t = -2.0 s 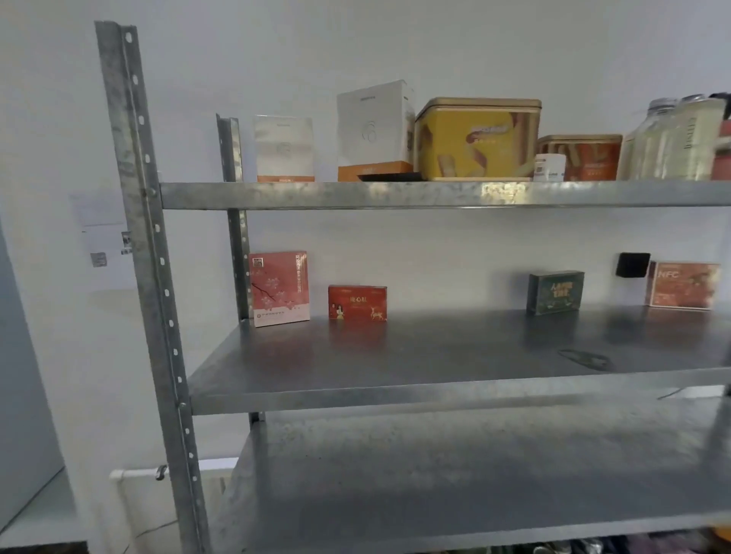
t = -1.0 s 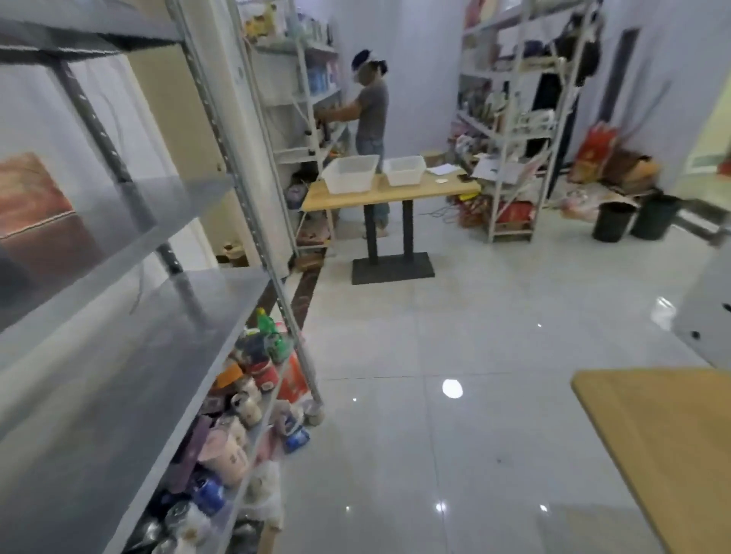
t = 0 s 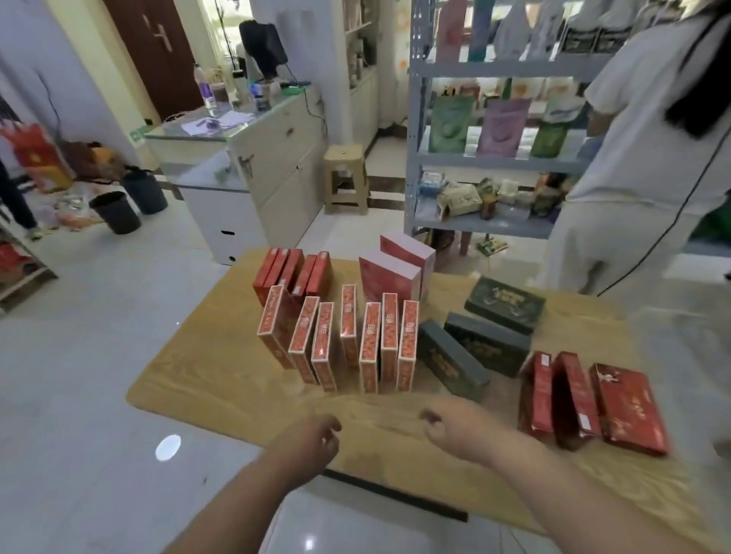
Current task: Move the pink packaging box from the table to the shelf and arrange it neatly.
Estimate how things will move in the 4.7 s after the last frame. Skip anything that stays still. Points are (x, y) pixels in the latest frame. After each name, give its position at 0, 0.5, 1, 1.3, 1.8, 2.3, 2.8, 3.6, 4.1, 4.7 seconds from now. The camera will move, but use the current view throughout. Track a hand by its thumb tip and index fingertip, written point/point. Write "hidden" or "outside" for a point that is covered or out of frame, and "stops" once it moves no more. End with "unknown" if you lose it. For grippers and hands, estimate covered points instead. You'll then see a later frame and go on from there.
pink blossom box: (388, 279) (388, 279) (394, 278) (381, 262) (380, 248) (319, 213) (74, 535) hidden hidden hidden
pink blossom box: (409, 256) (409, 256) (402, 247) (425, 257) (429, 254) (387, 199) (211, 402) outside hidden hidden
left hand: (335, 434)/(339, 427) (361, 283)/(363, 263) (369, 268)/(381, 252) (363, 259)/(363, 245) (368, 250)/(358, 240) (286, 191)/(278, 187) outside unknown
right hand: (425, 420)/(421, 422) (426, 274)/(431, 267) (415, 260)/(425, 244) (433, 269)/(445, 256) (428, 261)/(448, 256) (393, 195)/(405, 188) (199, 338)/(195, 341) outside unknown

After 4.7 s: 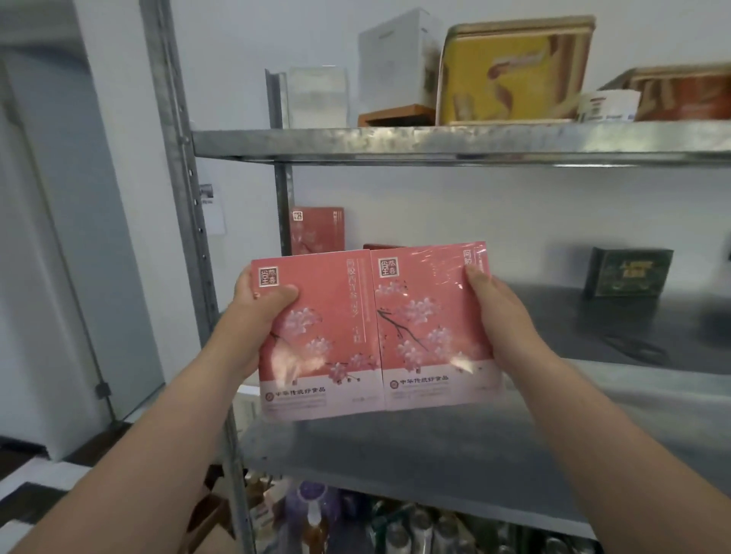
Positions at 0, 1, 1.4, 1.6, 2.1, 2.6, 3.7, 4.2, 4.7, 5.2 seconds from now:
pink blossom box: (318, 335) (301, 283) (309, 282) (315, 282) (317, 285) (315, 286) (321, 281) (320, 271) (320, 271) hidden
pink blossom box: (435, 326) (381, 251) (363, 255) (369, 253) (344, 246) (337, 239) (311, 213) (311, 213) (311, 213) hidden
left hand: (299, 287)/(279, 268) (301, 238)/(281, 213) (301, 241)/(289, 211) (305, 241)/(287, 211) (309, 244)/(285, 208) (310, 247)/(283, 209) (302, 265)/(285, 235) (358, 324)/(361, 311) (470, 482)/(484, 459) outside
right hand: (468, 266)/(454, 283) (406, 220)/(400, 225) (380, 232)/(390, 227) (385, 232)/(400, 222) (352, 213)/(350, 210) (339, 207)/(334, 211) (352, 255)/(352, 240) (387, 324)/(393, 313) (511, 514)/(514, 484) outside

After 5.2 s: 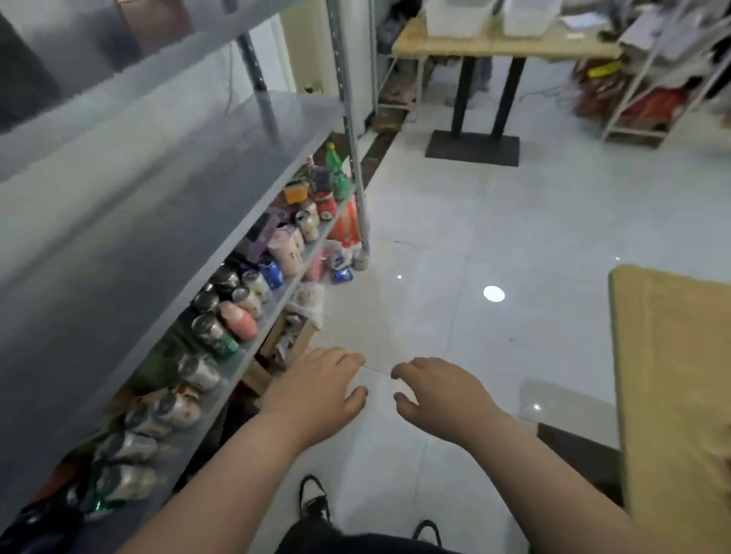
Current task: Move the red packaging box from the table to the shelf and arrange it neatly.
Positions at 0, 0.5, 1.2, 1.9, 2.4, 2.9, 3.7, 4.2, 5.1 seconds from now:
red box with gold deer: hidden outside outside outside outside outside outside (428, 379) (270, 331)
red box with gold deer: hidden outside outside outside outside outside outside (538, 452) (352, 257)
left hand: (367, 386)/(363, 358) (514, 442)/(531, 424) outside outside outside outside outside (416, 345)/(422, 341) (224, 335)/(230, 317)
right hand: (395, 389)/(392, 368) (554, 493)/(561, 475) outside outside outside outside outside (618, 461)/(610, 438) (349, 225)/(351, 216)

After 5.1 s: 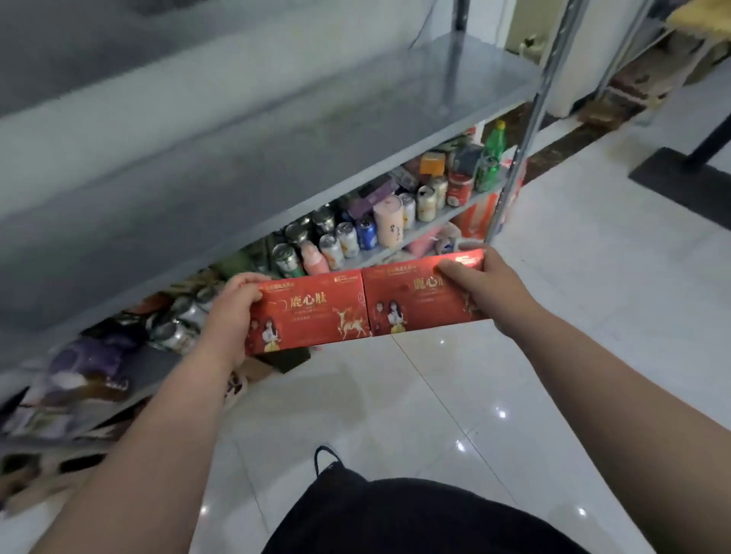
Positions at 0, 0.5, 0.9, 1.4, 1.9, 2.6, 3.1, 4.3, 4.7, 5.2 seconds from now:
red box with gold deer: (307, 312) outside outside outside outside outside stops
red box with gold deer: (426, 292) (154, 91) outside outside outside outside outside stops
left hand: (259, 296)/(272, 284) outside outside outside outside outside outside outside outside outside
right hand: (442, 259)/(456, 246) (130, 37)/(168, 12) outside outside outside outside outside outside outside (70, 133)/(55, 85)

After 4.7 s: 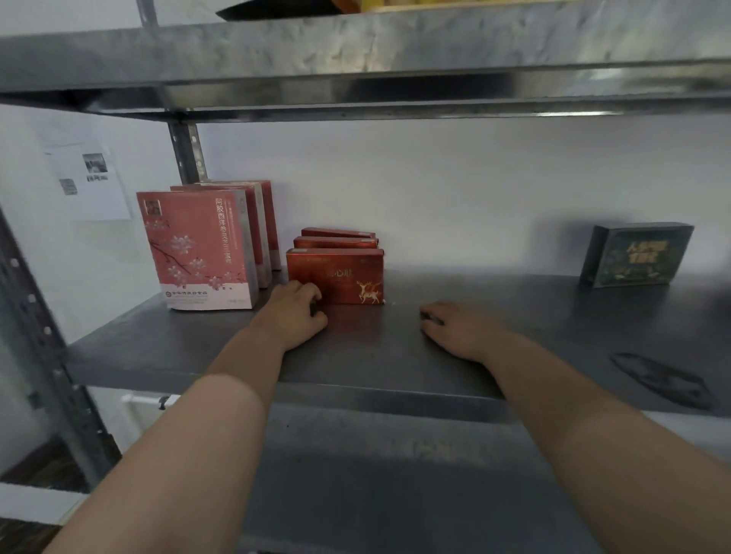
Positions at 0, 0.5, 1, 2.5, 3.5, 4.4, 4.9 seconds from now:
left hand: (322, 315)/(319, 298) (466, 416)/(451, 358) outside unknown
right hand: (421, 320)/(421, 307) (528, 471)/(520, 405) outside unknown

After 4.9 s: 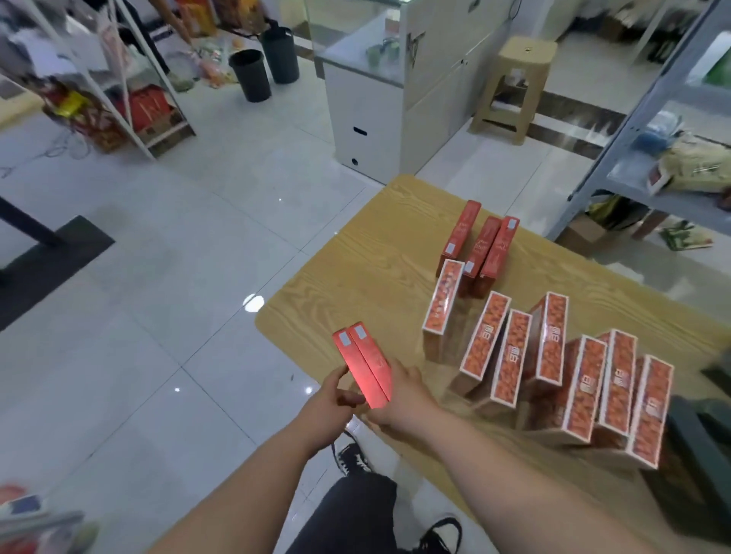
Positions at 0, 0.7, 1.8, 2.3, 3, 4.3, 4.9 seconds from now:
red box with gold deer: (358, 368) (360, 382) outside outside hidden hidden hidden
red box with gold deer: (373, 361) (394, 367) (395, 523) outside hidden hidden hidden
left hand: (347, 414)/(352, 370) (347, 386)/(350, 363) (206, 538)/(220, 533) outside unknown
right hand: (361, 414)/(379, 360) (389, 429)/(418, 390) (420, 443)/(419, 441) outside outside unknown

